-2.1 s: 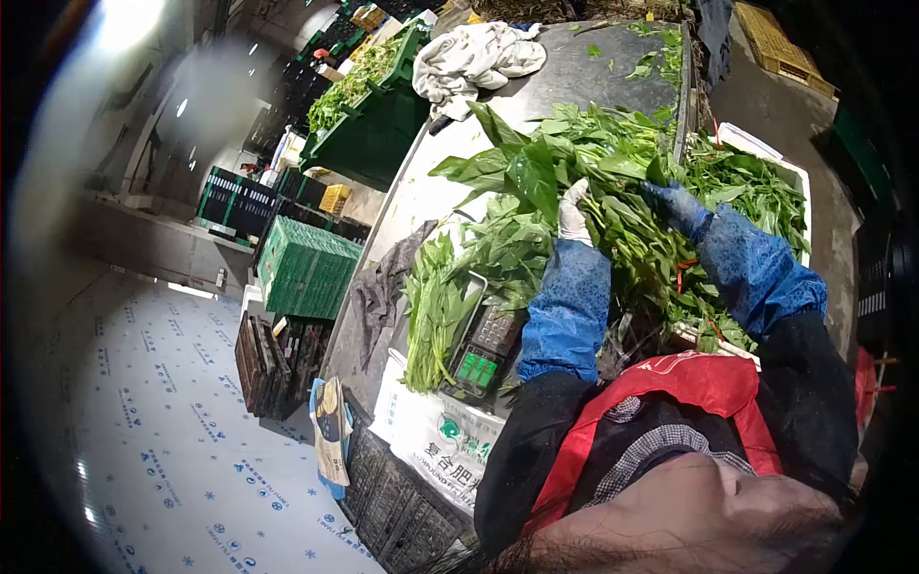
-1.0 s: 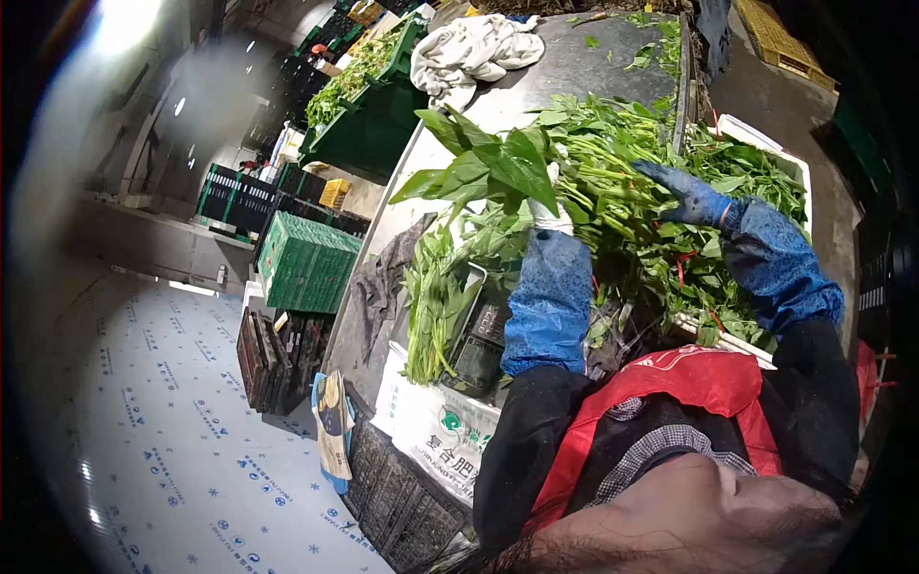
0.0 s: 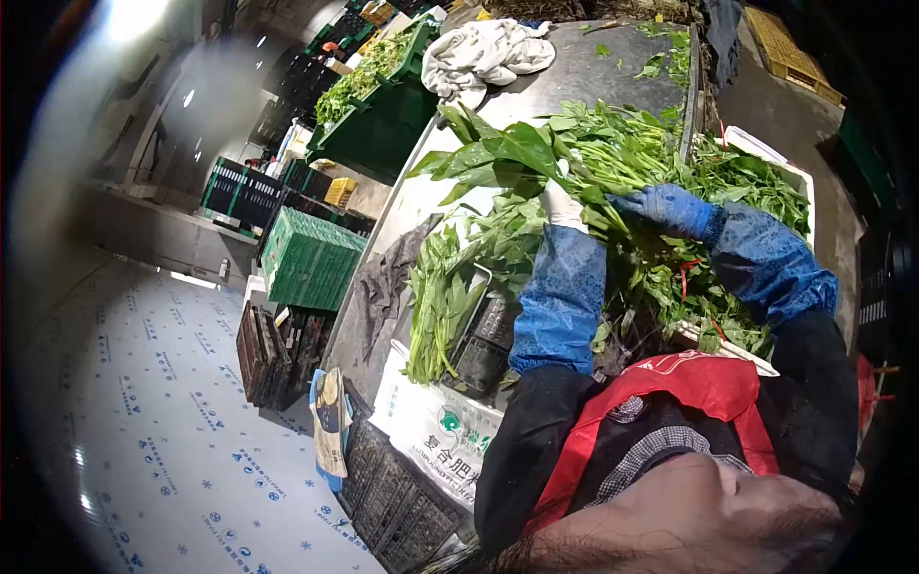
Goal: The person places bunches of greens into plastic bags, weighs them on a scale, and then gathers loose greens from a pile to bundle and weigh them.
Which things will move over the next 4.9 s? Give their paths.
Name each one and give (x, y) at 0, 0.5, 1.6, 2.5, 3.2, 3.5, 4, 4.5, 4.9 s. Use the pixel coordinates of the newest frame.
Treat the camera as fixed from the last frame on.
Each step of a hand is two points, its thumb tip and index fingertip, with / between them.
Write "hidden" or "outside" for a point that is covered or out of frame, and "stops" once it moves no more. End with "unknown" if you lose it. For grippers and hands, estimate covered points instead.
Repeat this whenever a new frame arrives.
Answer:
bunch of leafy greens: (546, 172) (525, 190) (521, 208) (521, 215) (529, 190) (479, 186) (601, 153) (480, 246) (444, 296)
left hand: (560, 159)/(561, 148) (535, 169)/(546, 154) (517, 180)/(530, 162) (553, 197)/(558, 180) (551, 175)/(543, 166) (512, 179)/(514, 171) (615, 197)/(515, 173) (481, 310)/(438, 281) (437, 353)/(386, 331)
right hand: (657, 217)/(622, 198) (652, 205)/(658, 178) (642, 242)/(634, 196) (638, 223)/(635, 209) (620, 212)/(606, 193) (683, 241)/(649, 181) (603, 184)/(595, 171) (525, 297)/(504, 264) (587, 290)/(571, 271)

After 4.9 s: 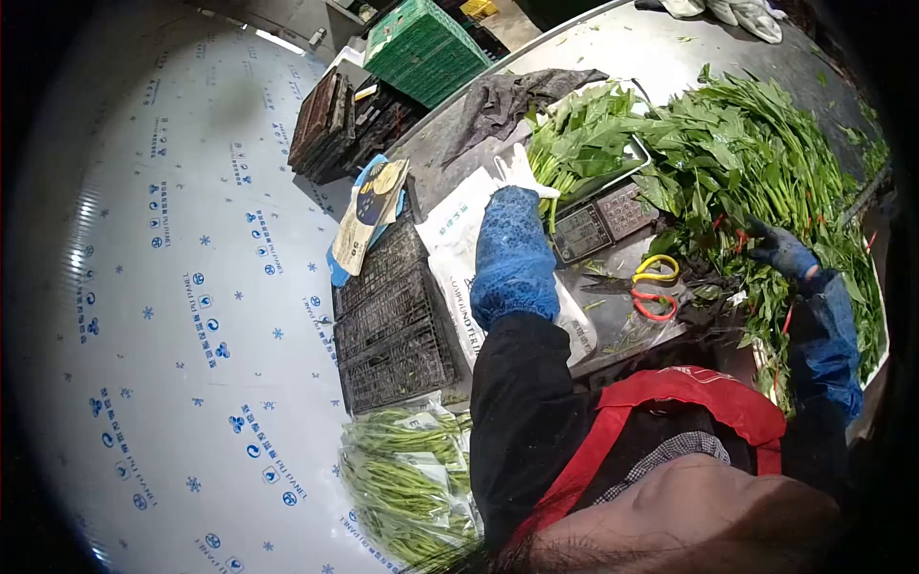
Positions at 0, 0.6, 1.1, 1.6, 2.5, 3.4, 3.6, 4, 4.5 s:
bunch of leafy greens: (586, 143) (586, 143) (586, 143) (586, 143) (586, 143) (501, 288) (504, 292) (500, 277) (497, 244)
white printed sack sheet: (467, 265) (467, 265) (467, 265) (467, 265) (467, 265) (467, 265) (467, 265) (479, 301) (507, 295)
left hand: (555, 198)/(512, 144) (532, 192)/(489, 148) (511, 176)/(503, 177) (497, 163)/(498, 165) (539, 172)/(514, 157) (497, 320)/(481, 317) (487, 336)/(460, 332) (486, 327)/(484, 323) (519, 329)/(516, 318)
right hand: (752, 252)/(746, 223) (851, 272)/(854, 263) (606, 244)/(604, 234) (583, 242)/(581, 239) (605, 190)/(609, 183) (511, 315)/(520, 288) (526, 298)/(535, 270) (509, 296)/(517, 296) (490, 293)/(468, 305)

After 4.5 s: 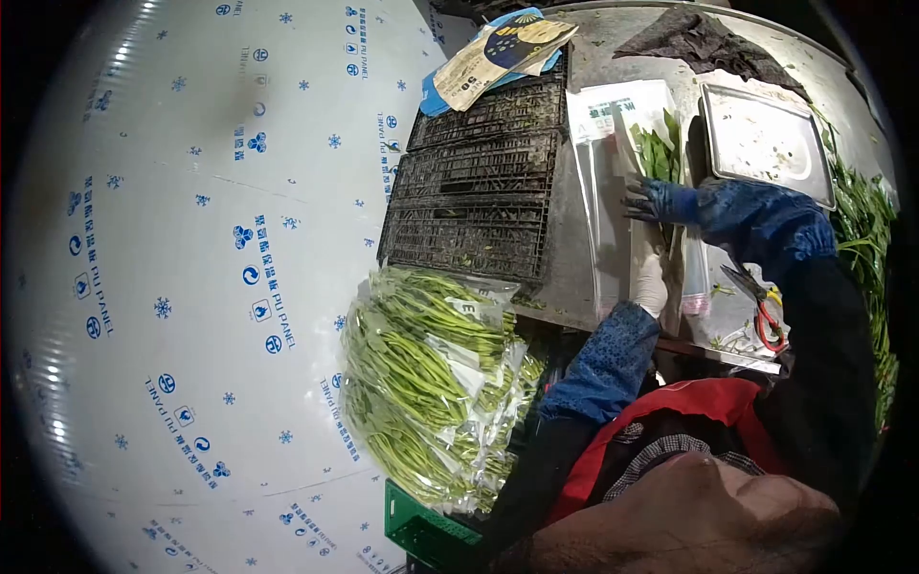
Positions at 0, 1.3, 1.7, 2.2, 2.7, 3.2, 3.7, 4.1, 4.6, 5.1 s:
bunch of leafy greens: (658, 165) (703, 342) (696, 348) (709, 289) (709, 281) (707, 255) (686, 220) (689, 233) (693, 259) (697, 306)
white printed sack sheet: (646, 222) (716, 377) (711, 380) (725, 346) (726, 343) (710, 320) (677, 270) (664, 196) (709, 242) (734, 40)
clear plastic bag: (603, 187) (642, 214) (652, 209) (646, 204) (649, 208) (628, 202) (646, 239) (639, 255) (651, 261) (686, 287)
left hand: (656, 270)/(658, 257) (646, 294)/(644, 289) (643, 291)/(644, 285) (658, 254)/(656, 255) (670, 258)/(670, 249) (643, 245)/(616, 231) (674, 282)/(634, 241) (569, 168)/(569, 168) (587, 149)/(591, 162) (599, 264)/(653, 194)
right hand: (649, 213)/(623, 212) (738, 399)/(744, 352) (729, 401)/(733, 352) (734, 393)/(739, 343) (737, 352)/(755, 302) (723, 306)/(748, 257) (699, 228)/(699, 208) (768, 135)/(750, 120) (776, 130)/(770, 110) (842, 163)/(840, 147)

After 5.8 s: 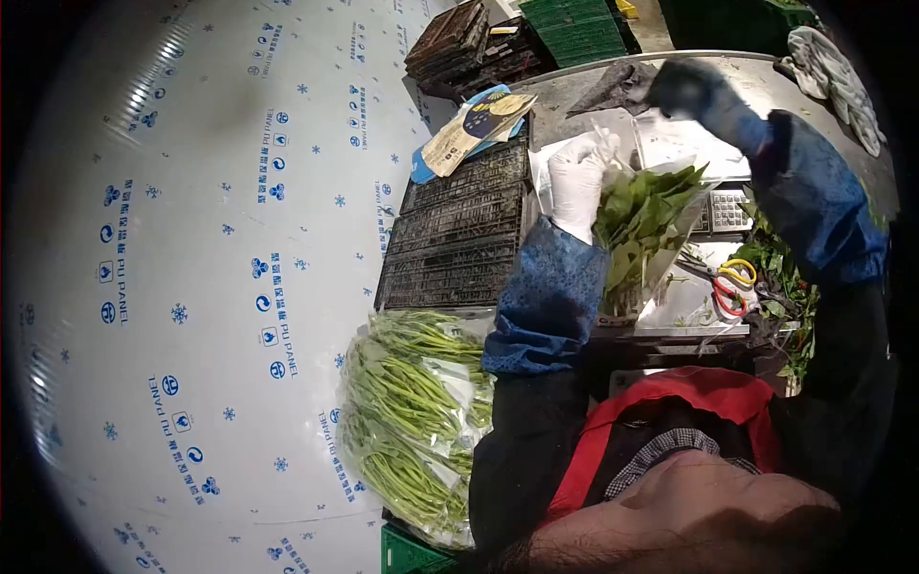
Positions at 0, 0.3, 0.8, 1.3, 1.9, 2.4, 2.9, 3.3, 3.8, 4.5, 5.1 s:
bunch of leafy greens: (642, 230) (611, 220) (593, 228) (499, 180) (604, 284) (591, 343) (372, 398) (399, 377) (399, 377) hidden hidden
white printed sack sheet: (642, 179) (652, 249) (652, 249) (652, 249) (652, 249) (652, 249) (600, 220) (599, 232) (595, 217) stops
clear plastic bag: (636, 237) (607, 229) (589, 231) (497, 183) (604, 291) (591, 343) (372, 398) (399, 377) (399, 377) hidden hidden
single leafy stalk: hidden hidden hidden hidden hidden hidden hidden hidden hidden (790, 191) (735, 137)
left hand: (612, 139)/(610, 160) (533, 150)/(564, 139) (475, 172)/(490, 153) (343, 160)/(378, 138) (605, 350)/(603, 361) (541, 299)/(510, 288) (343, 387)/(318, 378) (485, 272)/(457, 248) (762, 213)/(765, 196) (773, 214)/(771, 196) (719, 153)/(715, 146)
right hand: (657, 97)/(657, 93) (770, 181)/(766, 163) (644, 113)/(632, 112) (510, 78)/(500, 76) (662, 304)/(657, 298) (530, 307)/(523, 290) (608, 212)/(611, 174) (640, 270)/(647, 253) (765, 329)/(762, 326) (868, 305)/(873, 303) (863, 269)/(875, 262)

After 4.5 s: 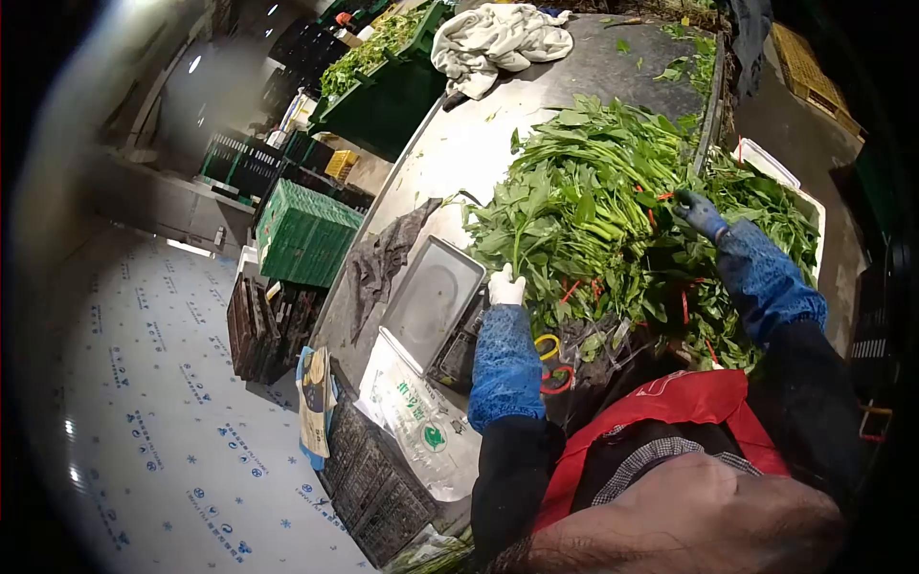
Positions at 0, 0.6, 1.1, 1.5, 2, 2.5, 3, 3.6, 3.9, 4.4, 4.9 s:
single leafy stalk: (514, 244) (436, 270) (448, 266) (448, 280) stops
bunch of long-stemmed greens: (610, 143) (598, 142) (596, 138) (603, 134) (640, 166) (641, 175) (623, 176) (615, 173) (583, 176) (588, 182) (570, 180)
left hand: (519, 280)/(507, 267) (437, 299)/(431, 295) (455, 291)/(426, 277) (535, 222)/(511, 198) (596, 147)/(635, 136) (633, 169)/(659, 165) (619, 166)/(636, 150) (622, 167)/(630, 153) (589, 164)/(600, 146) (591, 169)/(588, 143) (557, 166)/(571, 148)
right hand: (672, 209)/(676, 192) (638, 185)/(645, 151) (635, 185)/(638, 145) (647, 169)/(652, 128) (686, 239)/(690, 175) (665, 181)/(668, 157) (686, 181)/(678, 167) (684, 227)/(681, 215) (716, 231)/(703, 203) (711, 241)/(691, 224) (714, 242)/(711, 225)

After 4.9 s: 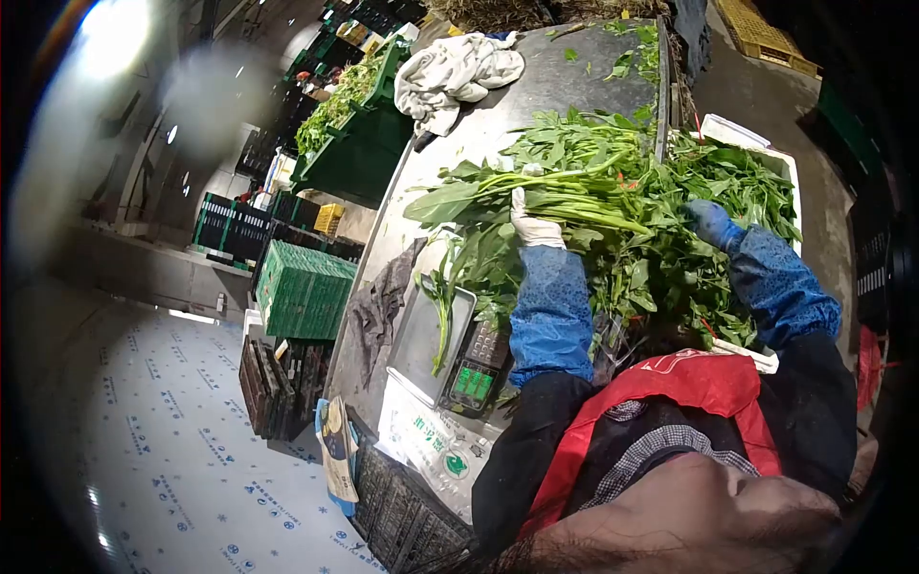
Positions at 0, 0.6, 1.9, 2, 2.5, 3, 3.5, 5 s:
bunch of long-stemmed greens: (528, 198) (532, 187) (570, 179) (566, 171) (542, 184) (545, 176) (527, 188) (530, 192)
left hand: (514, 187)/(525, 168) (530, 172)/(539, 158) (584, 185)/(593, 178) (575, 184)/(584, 175) (553, 193)/(555, 173) (561, 175)/(558, 167) (533, 181)/(541, 178) (533, 181)/(541, 177)
right hand: (684, 223)/(678, 207) (677, 221)/(673, 162) (636, 229)/(620, 186) (646, 218)/(641, 206) (650, 233)/(640, 216) (623, 238)/(604, 213) (651, 210)/(654, 202) (662, 193)/(660, 189)

